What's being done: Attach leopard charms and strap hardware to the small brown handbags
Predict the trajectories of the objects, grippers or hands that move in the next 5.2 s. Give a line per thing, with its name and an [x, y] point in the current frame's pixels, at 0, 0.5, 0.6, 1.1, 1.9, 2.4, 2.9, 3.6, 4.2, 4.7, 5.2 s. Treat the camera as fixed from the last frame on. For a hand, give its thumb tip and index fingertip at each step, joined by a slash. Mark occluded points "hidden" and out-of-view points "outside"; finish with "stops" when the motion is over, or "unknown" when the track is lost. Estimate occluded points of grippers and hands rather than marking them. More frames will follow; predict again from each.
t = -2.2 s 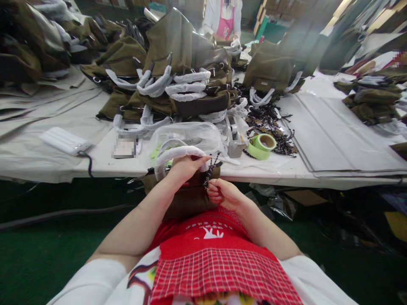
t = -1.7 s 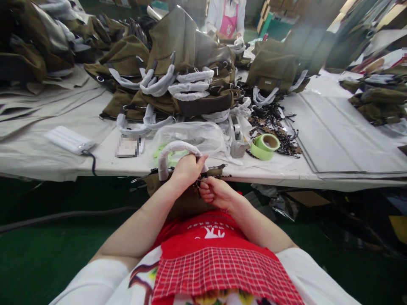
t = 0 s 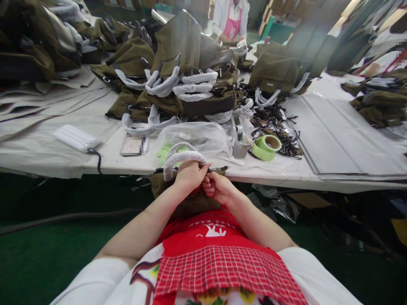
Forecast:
small olive-brown handbag with white-wrapped handles: [188, 195] [191, 194] [191, 194] [192, 193] [192, 190] [192, 188] [191, 193] [192, 190] [196, 193] [185, 194] [204, 190]
leopard charm with braided cord and metal ring: [205, 184] [204, 178] [204, 180] [206, 184] [208, 191] hidden hidden [200, 184] [205, 190] [204, 193] [220, 193]
left hand: [209, 163]/[201, 169] [204, 167]/[199, 170] [205, 168]/[201, 170] [208, 172]/[202, 175] [205, 184]/[204, 187] [203, 180]/[199, 184] [202, 178]/[196, 181] [201, 168]/[193, 170] [151, 164]/[151, 169] [158, 175]/[156, 179] unknown
right hand: [205, 177]/[209, 181] [209, 173]/[211, 180] [208, 174]/[210, 181] [210, 174]/[213, 185] [208, 181]/[211, 187] [207, 180]/[207, 188] [206, 173]/[205, 186] [222, 166]/[222, 170] [225, 179]/[231, 183] [214, 187]/[210, 178] [234, 180]/[226, 174]

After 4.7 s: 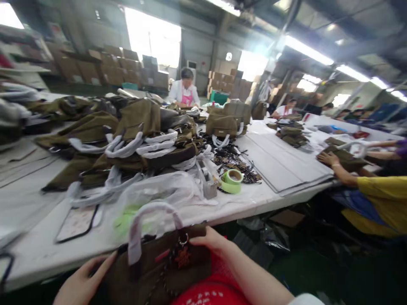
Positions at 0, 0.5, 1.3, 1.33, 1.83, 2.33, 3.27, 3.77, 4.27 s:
small olive-brown handbag with white-wrapped handles: [159, 267] [182, 250] [251, 153] [256, 146] [256, 140] stops
leopard charm with braided cord and metal ring: [182, 256] [195, 249] [269, 145] [274, 136] hidden hidden hidden hidden hidden
small olive-brown handbag with white-wrapped handles: [139, 121] [139, 121] [139, 121] [139, 121] [139, 121] [139, 121] [132, 123] [148, 164] [187, 261]
right hand: [191, 243]/[187, 231] [206, 227]/[199, 223] [287, 141]/[282, 141] [292, 135]/[285, 135] [231, 187]/[229, 188] [231, 228]/[226, 229] [223, 228]/[219, 231] [224, 235]/[235, 199] [201, 259]/[214, 207]

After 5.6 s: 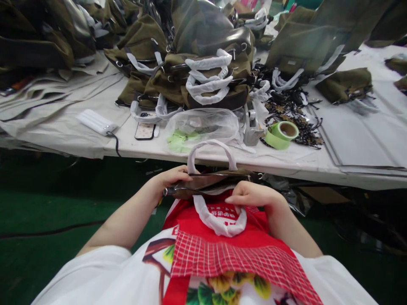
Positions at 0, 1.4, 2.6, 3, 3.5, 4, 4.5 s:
small olive-brown handbag with white-wrapped handles: [210, 185] [214, 178] [220, 179] [219, 177] [204, 179] [201, 184] [196, 187]
left hand: [194, 181]/[201, 179] [203, 165]/[207, 162] [204, 166]/[209, 169] [202, 163]/[205, 165] [188, 170]/[195, 171] [188, 176]/[192, 176] [186, 180]/[190, 178]
right hand: [226, 201]/[238, 214] [208, 179]/[207, 174] [217, 192]/[214, 186] [230, 181]/[229, 181] [230, 169]/[229, 172] [194, 135]/[193, 137] [195, 138]/[196, 137]

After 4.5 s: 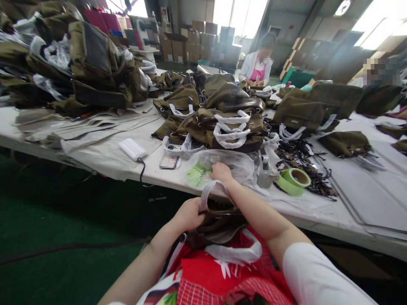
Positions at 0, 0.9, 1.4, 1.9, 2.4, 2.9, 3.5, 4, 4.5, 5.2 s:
small olive-brown handbag with white-wrapped handles: [216, 225] [219, 218] [224, 223] [225, 223] [226, 220] [224, 222] [228, 219] [244, 235] [228, 229] [236, 231]
left hand: [203, 215]/[206, 214] [216, 204]/[215, 205] [226, 208]/[225, 208] [229, 209]/[228, 207] [226, 205]/[224, 202] [227, 211]/[227, 208] [224, 212]/[230, 208] [233, 220]/[230, 226] [234, 208]/[232, 210] [255, 212]/[255, 215]
right hand: [213, 173]/[214, 172] [216, 217]/[213, 218] [226, 221]/[226, 217] [226, 213]/[223, 219] [227, 221]/[226, 226] [214, 230]/[209, 238] [232, 209]/[238, 222] [260, 217]/[254, 215] [233, 217]/[234, 226] [259, 199]/[257, 195]

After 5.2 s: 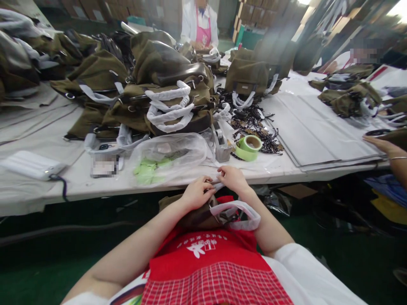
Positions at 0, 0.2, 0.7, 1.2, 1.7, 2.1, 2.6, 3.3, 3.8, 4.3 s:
small olive-brown handbag with white-wrapped handles: [200, 215] [200, 215] [198, 212] [196, 216] [193, 218] [191, 216] [188, 216] [188, 217] [183, 212] [179, 218]
left hand: [215, 192]/[216, 194] [213, 191]/[214, 195] [209, 188]/[211, 191] [202, 191]/[203, 196] [199, 200]/[200, 204] [190, 197]/[192, 202] [188, 195]/[190, 204] [188, 199]/[190, 202] [176, 185]/[178, 193] [186, 195]/[184, 198]
right hand: [219, 176]/[218, 173] [216, 177]/[216, 179] [210, 183]/[206, 184] [222, 173]/[220, 171] [205, 189]/[199, 190] [202, 200]/[201, 202] [200, 202]/[201, 207] [194, 202]/[196, 207] [196, 202]/[197, 203] [196, 195]/[192, 199]

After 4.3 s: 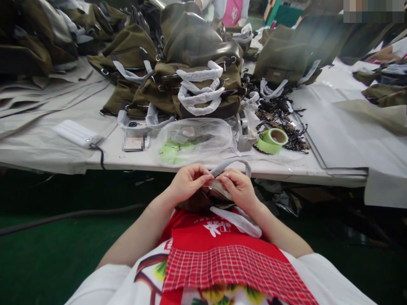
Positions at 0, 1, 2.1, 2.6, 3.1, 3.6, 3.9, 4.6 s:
small olive-brown handbag with white-wrapped handles: [205, 197] [210, 199] [208, 200] [208, 197] [205, 196] [198, 185] [197, 185] [210, 185]
left hand: [214, 177]/[209, 180] [217, 184]/[218, 190] [219, 183]/[217, 191] [208, 169]/[211, 168] [195, 184]/[192, 186] [181, 165]/[177, 167] [181, 164]/[177, 167] [186, 158]/[185, 156]
right hand: [222, 179]/[216, 182] [221, 186]/[219, 196] [222, 177]/[223, 193] [214, 184]/[216, 196] [203, 200]/[193, 194] [234, 180]/[227, 178] [229, 190]/[223, 176] [224, 167]/[227, 171]

